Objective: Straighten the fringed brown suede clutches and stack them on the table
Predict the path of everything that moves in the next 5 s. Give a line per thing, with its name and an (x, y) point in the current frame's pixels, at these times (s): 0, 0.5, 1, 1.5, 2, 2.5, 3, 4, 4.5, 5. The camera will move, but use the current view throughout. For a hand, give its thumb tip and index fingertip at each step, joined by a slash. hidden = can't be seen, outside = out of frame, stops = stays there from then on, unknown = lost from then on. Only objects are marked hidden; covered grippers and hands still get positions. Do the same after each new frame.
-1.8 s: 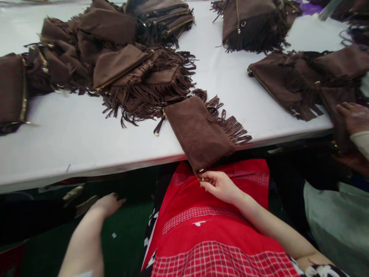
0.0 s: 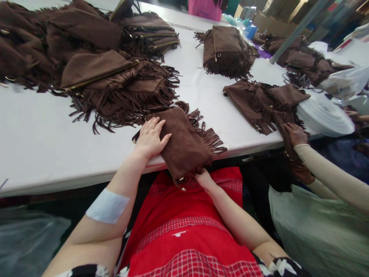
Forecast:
right hand: (190, 175)/(190, 175) (195, 170)/(193, 169) (206, 168)/(205, 159) (201, 182)/(195, 184) (199, 181)/(196, 175) (188, 180)/(188, 170) (187, 180)/(185, 173) (183, 188)/(181, 175) (181, 188)/(182, 188) (195, 180)/(194, 173)

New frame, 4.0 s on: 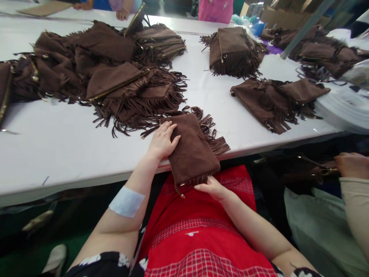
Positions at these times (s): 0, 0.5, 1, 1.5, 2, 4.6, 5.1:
fringed brown suede clutch: (190, 149) (190, 148) (189, 148) (189, 147) (188, 147) (183, 131) (183, 131)
right hand: (193, 186)/(191, 173) (191, 187)/(192, 187) (205, 178)/(203, 172) (200, 180)/(199, 180) (215, 176)/(213, 164) unknown

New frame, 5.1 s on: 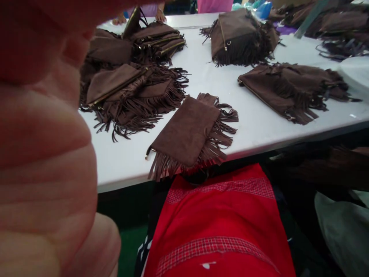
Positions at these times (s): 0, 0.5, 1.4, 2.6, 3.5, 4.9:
fringed brown suede clutch: (186, 132) (188, 134) (189, 134) (198, 140) stops

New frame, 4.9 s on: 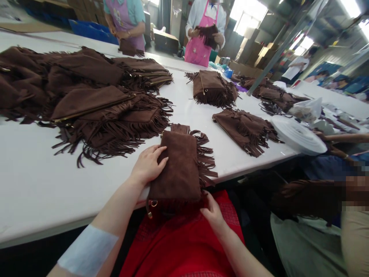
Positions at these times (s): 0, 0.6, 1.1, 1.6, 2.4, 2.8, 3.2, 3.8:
fringed brown suede clutch: (177, 166) (176, 169) (178, 171) (184, 170) stops
left hand: (166, 158)/(165, 148) (166, 157)/(164, 148) (167, 154)/(174, 151) (177, 151)/(180, 146) stops
right hand: (199, 212)/(197, 196) (185, 229)/(181, 229) (199, 209)/(193, 200) (193, 219)/(188, 220) (193, 197)/(191, 197) (196, 209)/(192, 208) (188, 204)/(183, 195) (197, 206)/(193, 198)

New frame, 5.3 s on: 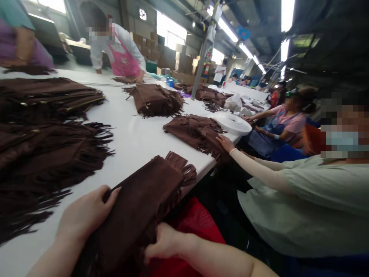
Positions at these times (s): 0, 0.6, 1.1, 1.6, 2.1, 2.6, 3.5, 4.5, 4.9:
fringed brown suede clutch: (135, 212) (139, 205) (137, 211) (135, 217) (143, 205) stops
right hand: (141, 264)/(135, 250) (154, 237)/(149, 225) unknown

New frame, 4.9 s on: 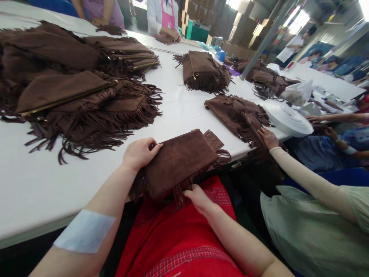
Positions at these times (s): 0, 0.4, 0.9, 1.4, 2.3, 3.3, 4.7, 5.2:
left hand: (162, 144)/(155, 148) (161, 144)/(155, 148) (161, 144)/(155, 148) (161, 144)/(155, 148) (160, 138)/(148, 139) (155, 139)/(147, 141) (157, 141)/(150, 143) (157, 141)/(148, 146)
right hand: (182, 193)/(181, 195) (191, 185)/(190, 180) (179, 197)/(176, 197) (197, 177)/(198, 172) (180, 198)/(177, 198) (182, 193)/(182, 199) (186, 183)/(187, 178) (174, 185)/(175, 189)

